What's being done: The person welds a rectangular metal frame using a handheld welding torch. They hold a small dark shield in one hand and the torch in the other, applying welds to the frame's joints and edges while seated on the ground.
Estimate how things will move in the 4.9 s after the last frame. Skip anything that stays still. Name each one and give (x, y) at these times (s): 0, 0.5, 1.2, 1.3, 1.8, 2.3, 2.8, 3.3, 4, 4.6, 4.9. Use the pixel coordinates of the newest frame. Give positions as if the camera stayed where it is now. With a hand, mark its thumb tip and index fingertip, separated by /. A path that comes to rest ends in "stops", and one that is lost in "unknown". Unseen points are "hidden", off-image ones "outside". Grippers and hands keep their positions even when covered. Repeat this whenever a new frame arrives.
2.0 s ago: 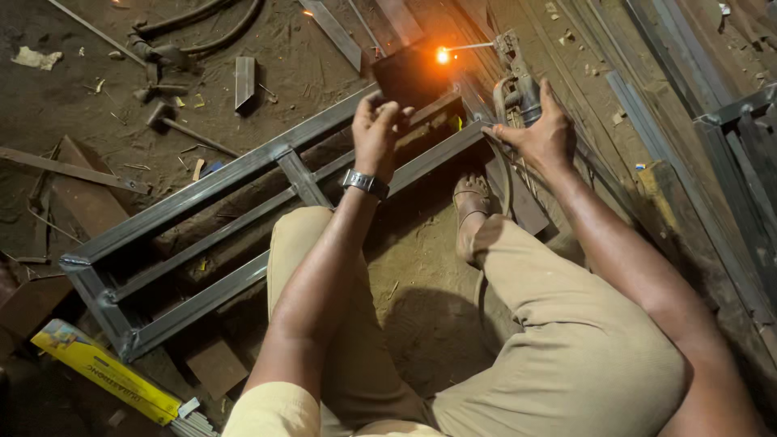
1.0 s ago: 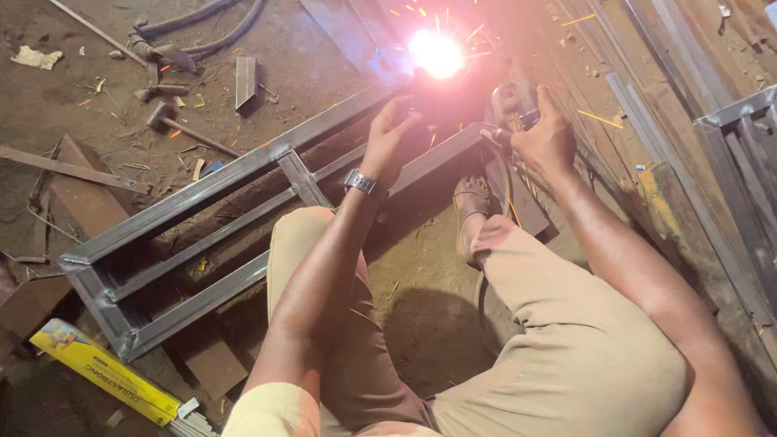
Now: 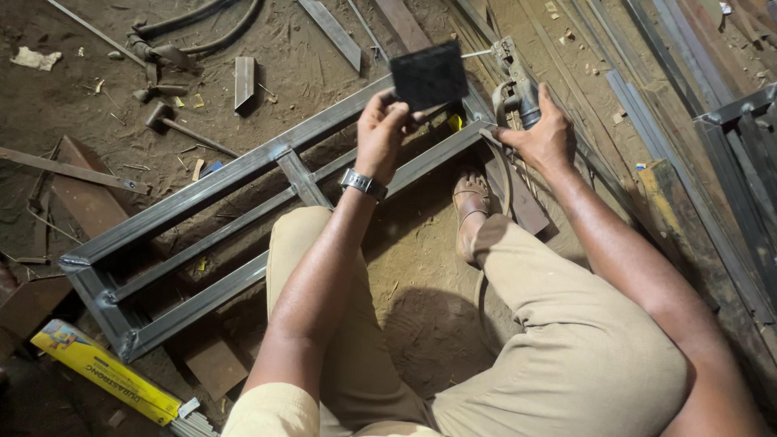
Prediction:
small dark welding shield glass: (429, 75) (447, 95) (387, 71) (395, 74) (444, 96) (441, 95) (376, 87) (375, 70) (396, 98) (358, 153) (497, 109)
welding torch (electrode holder with rod): (518, 85) (519, 87) (522, 87) (520, 87) (520, 90) (525, 88) (570, 77) (714, 71) (570, 167) (560, 173) (645, 159)
left hand: (403, 105)/(403, 90) (418, 116)/(419, 100) (376, 104)/(369, 96) (380, 107)/(374, 96) (416, 118)/(415, 101) (415, 121)/(414, 104) (371, 123)/(365, 112) (375, 117)/(365, 102) (385, 152)/(371, 129) (355, 202)/(338, 180) (459, 158)/(458, 119)
right hand: (500, 134)/(551, 89) (491, 134)/(547, 84) (498, 133)/(552, 85) (497, 134)/(551, 85) (495, 136)/(547, 91) (499, 130)/(551, 92) (536, 129)/(595, 85) (644, 137)/(763, 64) (554, 220)/(600, 161) (540, 219)/(574, 187) (593, 212)/(665, 172)

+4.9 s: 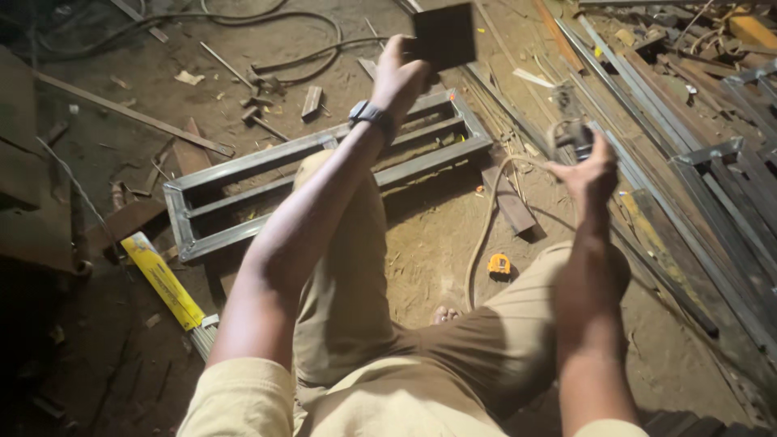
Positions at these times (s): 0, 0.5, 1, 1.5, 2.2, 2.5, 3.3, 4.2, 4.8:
small dark welding shield glass: (443, 36) (547, 21) (473, 53) (437, 50) hidden hidden hidden hidden (447, 61)
welding torch (electrode holder with rod): (574, 124) (652, 155) (541, 155) (514, 147) (512, 154) (510, 157) (513, 154) (515, 149) (517, 142)
left hand: (424, 65)/(424, 45) (516, 9)/(524, 18) (440, 72)/(451, 43) (417, 64)/(418, 51) unknown
right hand: (544, 167)/(592, 135) (617, 186)/(663, 157) (518, 182)/(545, 168) (493, 172)/(527, 149) (485, 173)/(523, 148) (492, 173)/(523, 147) (488, 170)/(524, 147) (495, 163)/(516, 146) (496, 162)/(518, 147)

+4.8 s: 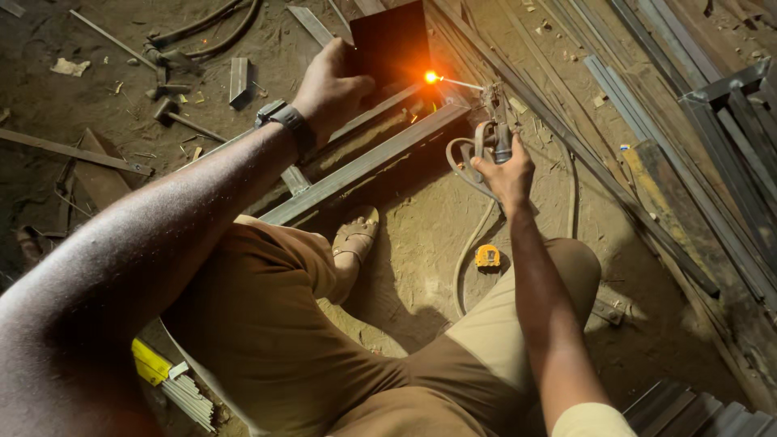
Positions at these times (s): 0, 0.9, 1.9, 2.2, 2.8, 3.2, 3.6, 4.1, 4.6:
small dark welding shield glass: (390, 44) (446, 123) (419, 72) (412, 57) (451, 120) (427, 85) (404, 50) (400, 42) (469, 134)
welding torch (electrode holder with rod): (499, 127) (497, 135) (499, 128) (499, 126) (499, 130) (500, 139) (528, 146) (518, 152) (519, 157)
left hand: (372, 82)/(374, 51) (406, 138)/(422, 121) (410, 135)/(424, 116) (385, 79)/(384, 55) (410, 129)/(420, 111) (402, 121)/(411, 102) (374, 73)/(375, 54) (370, 70)/(370, 47) (423, 138)/(440, 119)
right hand: (475, 157)/(501, 134) (472, 158)/(492, 135) (476, 155)/(493, 136) (477, 157)/(496, 137) (474, 158)/(495, 136) (476, 156)/(507, 130) (503, 184)/(544, 157) (493, 186)/(538, 158) (490, 186)/(534, 156)

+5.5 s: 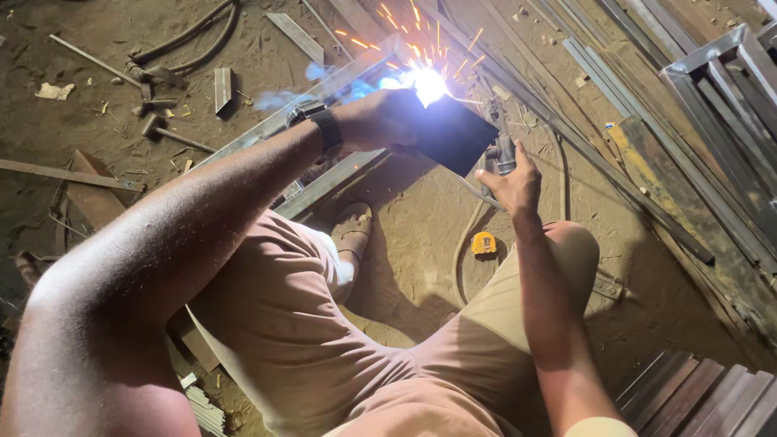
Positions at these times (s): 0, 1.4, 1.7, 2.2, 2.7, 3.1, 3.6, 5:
small dark welding shield glass: (453, 135) (454, 121) (454, 125) (409, 68) (448, 117) (454, 133) (452, 125) (457, 133)
left hand: (413, 137)/(423, 123) (412, 129)/(419, 115) (413, 131)/(424, 114) (379, 88)/(378, 73) (412, 123)/(425, 104) (416, 132)/(425, 124) (412, 132)/(421, 127) (419, 135)/(428, 122)

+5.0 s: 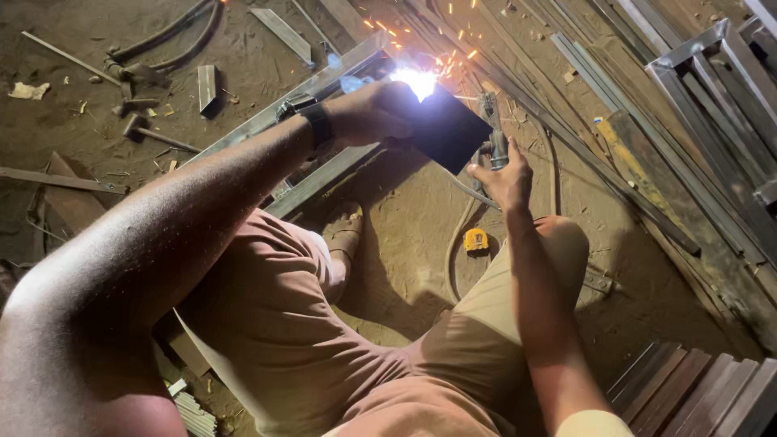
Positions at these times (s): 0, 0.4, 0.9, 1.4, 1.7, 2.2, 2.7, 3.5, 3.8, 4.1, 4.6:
small dark welding shield glass: (447, 130) (428, 82) (436, 90) (448, 128) (444, 117) (413, 68) (453, 133) (423, 71) (429, 84) (452, 129) (441, 109)
left hand: (408, 132)/(417, 119) (395, 97)/(401, 77) (399, 103)/(406, 84) (409, 131)/(415, 120) (404, 117)/(413, 101) (384, 84)/(384, 68) (410, 133)/(423, 126) (392, 89)/(395, 70) (394, 102)/(400, 75) (412, 129)/(422, 117) (406, 116)/(415, 97)

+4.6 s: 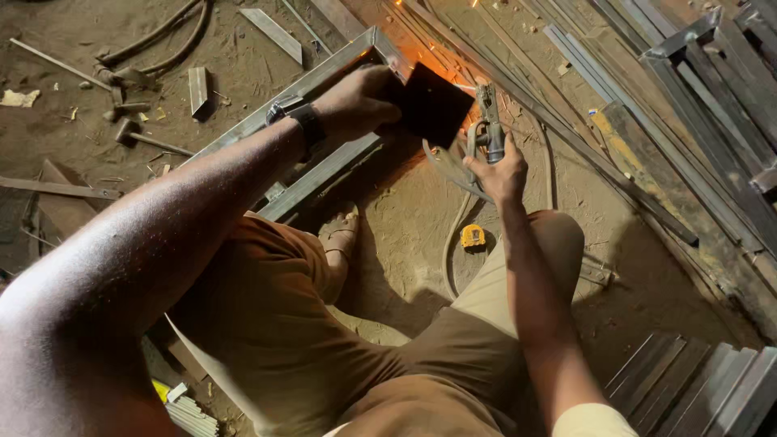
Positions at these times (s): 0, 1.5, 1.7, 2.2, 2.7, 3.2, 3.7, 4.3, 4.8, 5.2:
small dark welding shield glass: (432, 106) (430, 86) (411, 65) (450, 122) (446, 122) (411, 62) (451, 120) (448, 115) (414, 73) (446, 121)
left hand: (397, 113)/(406, 94) (394, 98)/(398, 78) (382, 81)/(381, 65) (408, 126)/(417, 112) (407, 122)/(410, 111) (377, 79)/(376, 62) (408, 124)/(418, 107) (408, 121)/(413, 109) (385, 87)/(387, 69) (414, 121)/(418, 107)

